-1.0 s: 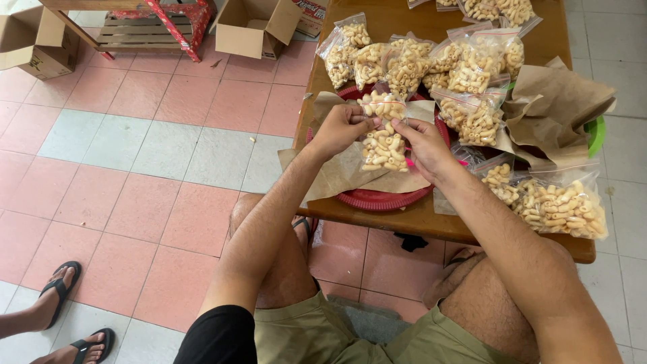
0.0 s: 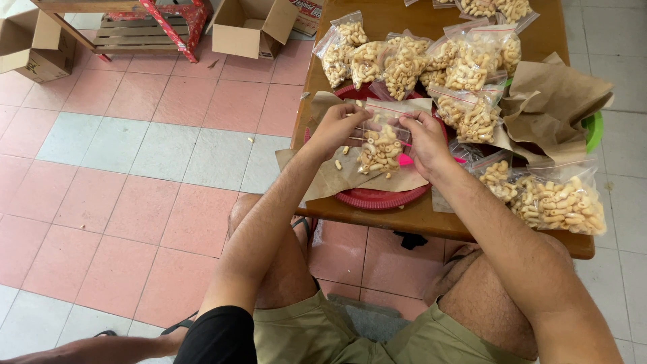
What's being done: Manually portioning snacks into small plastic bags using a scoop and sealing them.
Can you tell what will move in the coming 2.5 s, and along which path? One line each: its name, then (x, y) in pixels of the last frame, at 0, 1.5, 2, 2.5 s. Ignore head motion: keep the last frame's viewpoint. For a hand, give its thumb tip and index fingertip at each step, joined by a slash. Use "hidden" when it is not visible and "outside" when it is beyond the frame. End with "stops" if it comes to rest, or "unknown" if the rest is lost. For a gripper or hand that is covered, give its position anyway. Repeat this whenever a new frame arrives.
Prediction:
small clear zip bag of puffed snacks: (381, 142) (374, 132) (373, 133) (375, 128)
left hand: (372, 114)/(370, 117) (375, 110)/(376, 108) (391, 139)/(392, 110) (377, 115)/(376, 115)
right hand: (401, 117)/(401, 115) (384, 115)/(385, 113) stops

